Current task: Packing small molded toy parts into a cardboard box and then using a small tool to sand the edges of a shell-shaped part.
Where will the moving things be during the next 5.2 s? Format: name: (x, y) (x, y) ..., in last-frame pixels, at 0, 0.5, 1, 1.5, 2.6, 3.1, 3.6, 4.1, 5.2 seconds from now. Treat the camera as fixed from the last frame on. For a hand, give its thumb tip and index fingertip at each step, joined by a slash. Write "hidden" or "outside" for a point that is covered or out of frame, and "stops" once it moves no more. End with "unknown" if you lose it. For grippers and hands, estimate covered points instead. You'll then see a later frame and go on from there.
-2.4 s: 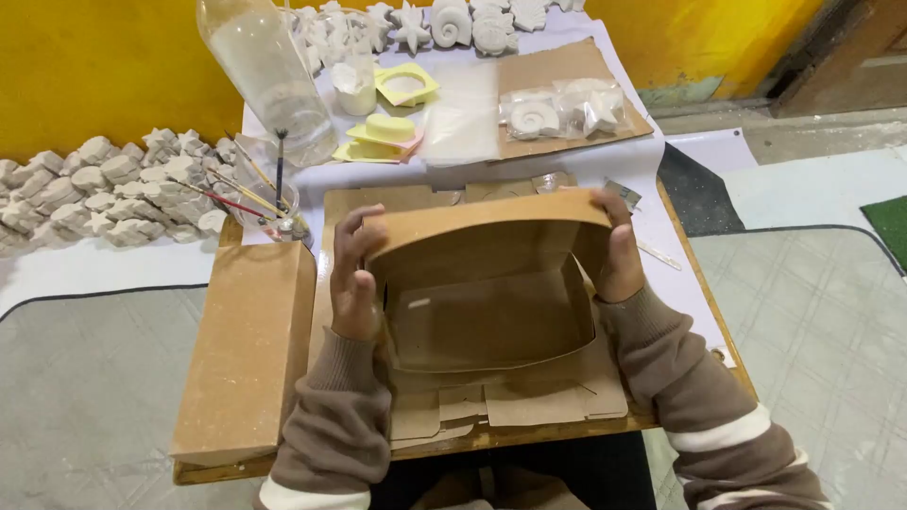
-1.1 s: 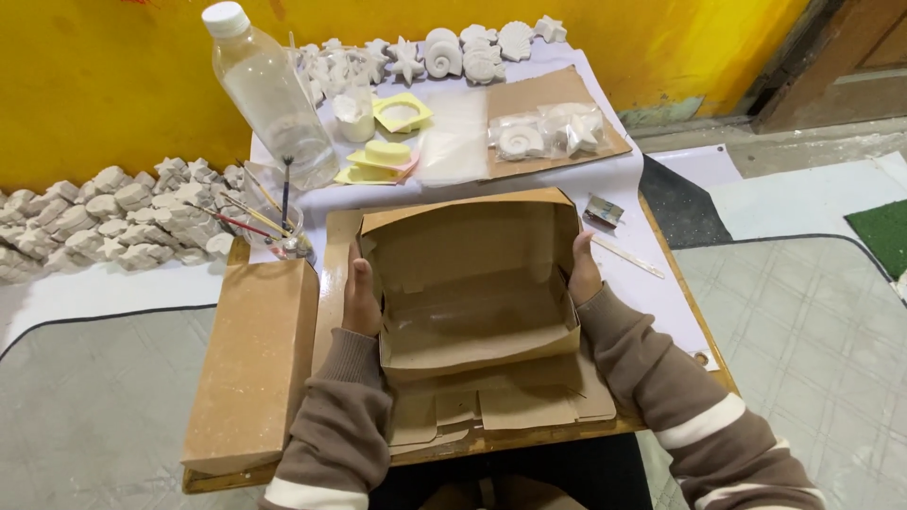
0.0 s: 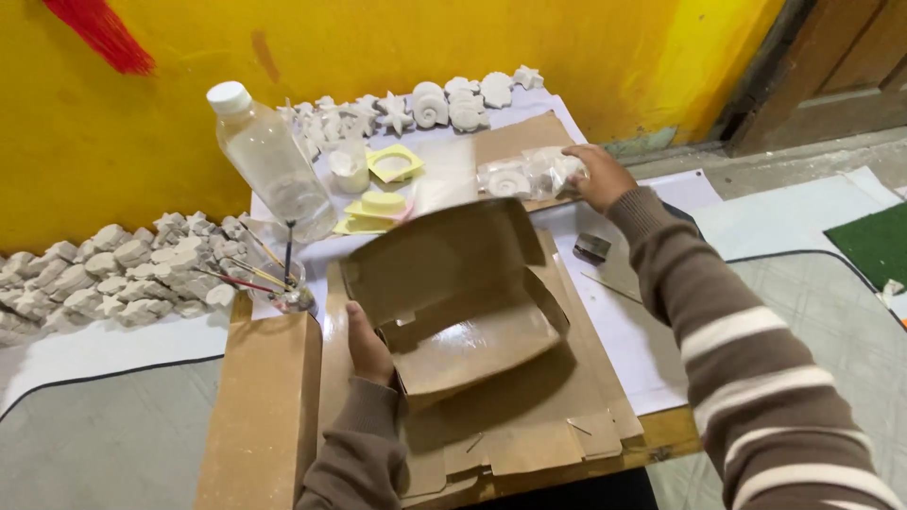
brown cardboard box with hinged lid: (453, 305) (466, 307) (461, 304) (470, 305) (470, 302) (472, 313) (477, 320) (480, 313) (490, 320)
bagged plaster starfish: (561, 173) (549, 169) (577, 168) (437, 338) (442, 346) stops
bagged plaster scallop shell: (542, 158) (542, 158) (542, 158) (542, 158) (542, 158) (540, 159) (548, 141) (513, 338) (506, 331)
left hand: (356, 298)/(353, 289) (364, 307)/(360, 289) (363, 306)/(356, 283) (364, 310)/(368, 280) (366, 310)/(368, 287) (360, 306)/(366, 296) (365, 316)/(390, 321) (374, 310)/(368, 285) (382, 328)/(402, 285)
right hand: (567, 178)/(563, 152) (548, 188)/(550, 156) (563, 178)/(573, 162) (454, 361)/(448, 323) (438, 334)/(420, 309) (543, 173)/(540, 137) (548, 160)/(547, 147) (531, 362)/(502, 310) (508, 190)/(504, 153)

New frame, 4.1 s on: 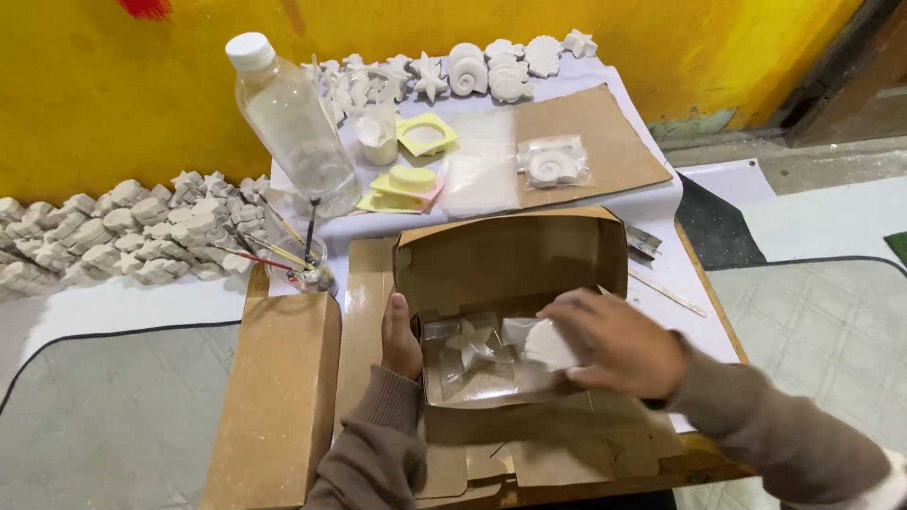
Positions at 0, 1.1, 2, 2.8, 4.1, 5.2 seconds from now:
brown cardboard box with hinged lid: (513, 312) (530, 328) (528, 331) (525, 319) stops
bagged plaster spiral shell: (553, 167) (548, 167) (544, 171) (613, 161) (481, 377) (481, 377)
bagged plaster seahorse: (548, 146) (548, 146) (548, 146) (548, 146) (548, 146) (564, 127)
left hand: (399, 301)/(393, 272) (412, 331)/(433, 280) (415, 328)/(436, 278) (408, 306)/(430, 265) (414, 297)/(420, 261) (404, 304)/(403, 268)
right hand: (569, 374)/(541, 314) (554, 177)/(553, 133) (539, 198)/(544, 153) (616, 212)/(604, 135) (545, 271)/(523, 231) (567, 143)/(576, 139)

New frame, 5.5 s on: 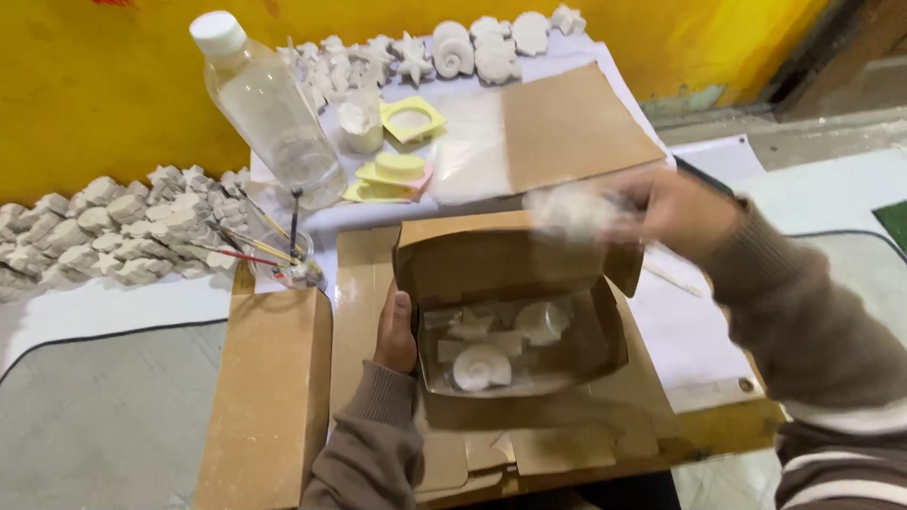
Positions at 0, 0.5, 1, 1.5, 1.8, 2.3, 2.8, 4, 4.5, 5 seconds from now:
brown cardboard box with hinged lid: (510, 306) (516, 296) (516, 296) (519, 292) (516, 293) (519, 291) (532, 288) (527, 294) (523, 293) (534, 288)
bagged plaster seahorse: (574, 215) (553, 358) (549, 359) stops
dark blue paintbrush: (295, 222) (295, 222) (295, 222) (295, 222) (295, 222) (295, 222) (295, 222) (506, 302) (495, 295) hidden
left hand: (396, 292)/(406, 251) (397, 295)/(409, 261) (397, 295)/(407, 258) (396, 296)/(403, 264) (400, 292)/(408, 257) (403, 289)/(403, 258) (408, 284)/(427, 268) (408, 284)/(406, 264) (406, 283)/(404, 263) (412, 286)/(415, 260)
right hand: (600, 234)/(586, 200) (567, 372)/(550, 337) (566, 366)/(549, 342) (536, 334)/(522, 314) (524, 349)/(513, 333) (482, 343)/(460, 319) (275, 188)/(238, 185) (575, 309)/(569, 308) (549, 309)/(544, 297) (425, 339)/(402, 336)

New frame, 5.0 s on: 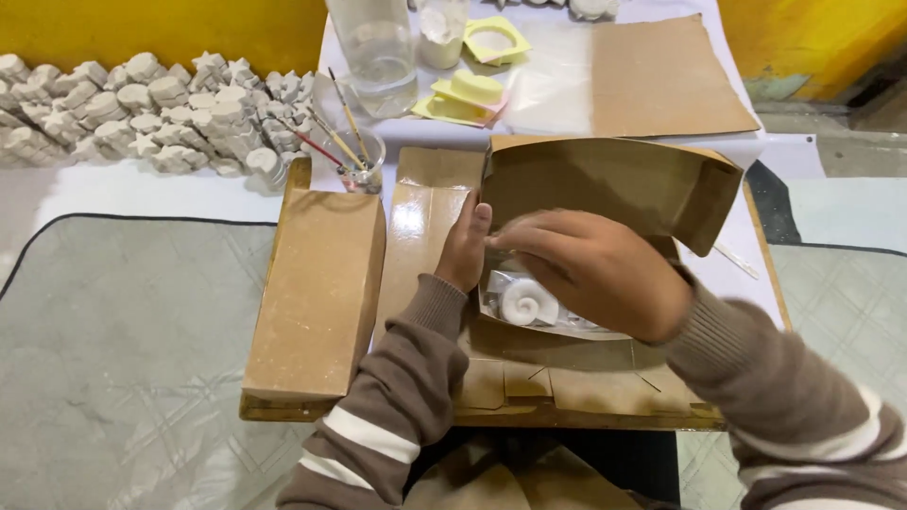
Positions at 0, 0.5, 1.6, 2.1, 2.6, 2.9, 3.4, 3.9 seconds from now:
brown cardboard box with hinged lid: (601, 234) (611, 225) (617, 228) (614, 230) (610, 237) (602, 239) (584, 239) (592, 252)
tiny paint pot: hidden hidden hidden hidden (358, 133) (520, 251) (565, 289) (565, 289)
left hand: (479, 209)/(479, 187) (482, 207)/(478, 187) (482, 212)/(477, 192) (486, 201)/(480, 184) (479, 209)/(473, 190) (483, 209)/(477, 187) (480, 208)/(469, 188) (481, 222)/(466, 162)
right hand: (515, 248)/(495, 241) (311, 146)/(357, 197) (330, 170)/(371, 179) (331, 163)/(376, 179) (349, 129)/(411, 149) (523, 241)/(548, 246) (726, 219)/(804, 179) (699, 242)/(747, 182)

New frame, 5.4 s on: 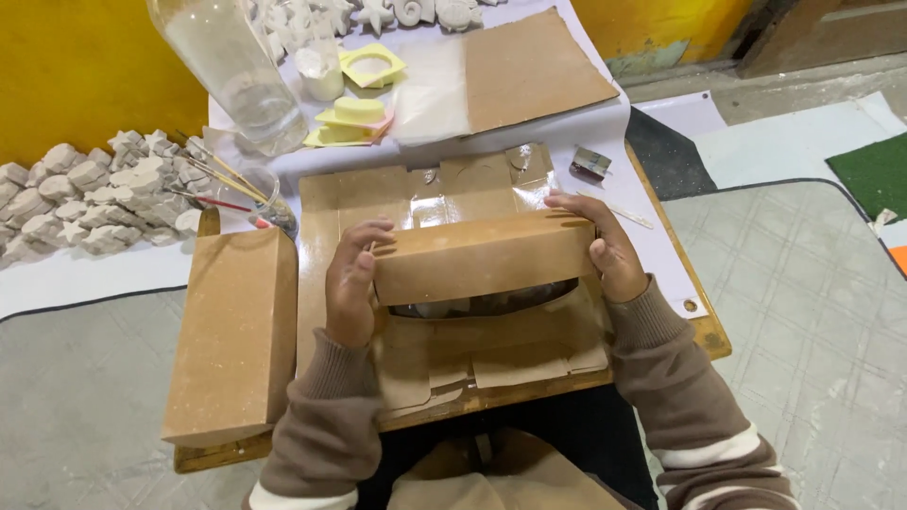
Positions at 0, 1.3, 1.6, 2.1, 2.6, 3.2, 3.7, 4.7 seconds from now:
brown cardboard box with hinged lid: (485, 264) (476, 269) (475, 267) (475, 267) (479, 268) (456, 348) (432, 367) (272, 416)
left hand: (364, 253)/(394, 239) (433, 325)/(426, 290) (435, 320)/(438, 287) (437, 320)/(436, 289) (420, 297)/(377, 265) (353, 410)/(327, 341) (269, 438)/(292, 385) (150, 467)/(141, 431)
right hand: (603, 244)/(562, 201) (543, 314)/(536, 275) (541, 298)/(530, 274) (449, 311)/(453, 251) (556, 258)/(568, 254) (569, 327)/(556, 277) (544, 351)/(516, 307) (365, 330)/(346, 280)

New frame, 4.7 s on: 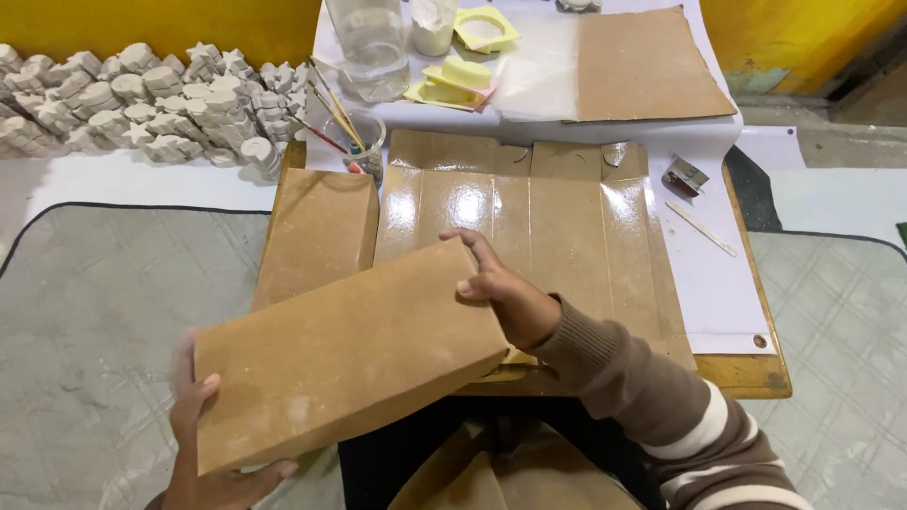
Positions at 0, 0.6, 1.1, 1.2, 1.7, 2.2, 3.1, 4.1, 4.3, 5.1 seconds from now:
brown cardboard box with hinged lid: (347, 354) (276, 357) (277, 293) (279, 289) (290, 260) stops
yellow silicone mold with plaster shell: (483, 30) (483, 30) (483, 30) (483, 30) (483, 30) (483, 30) (483, 30) (483, 30) (483, 30) (543, 28)
left hand: (221, 376)/(214, 340) (327, 424)/(239, 445) (343, 351)/(269, 381) (347, 345)/(272, 375) (346, 320)/(264, 333) (351, 342)/(259, 344) (361, 350)/(238, 387) (532, 178)/(543, 173) (526, 207)/(537, 201) (514, 193)/(525, 186)
right hand: (464, 293)/(442, 239) (486, 230)/(485, 202) (499, 224)/(494, 204) (498, 225)/(493, 206) (494, 230)/(488, 210) (495, 231)/(489, 214) (492, 234)/(486, 217) (544, 50)/(538, 40) (522, 22)/(533, 14) (571, 31)/(571, 30)

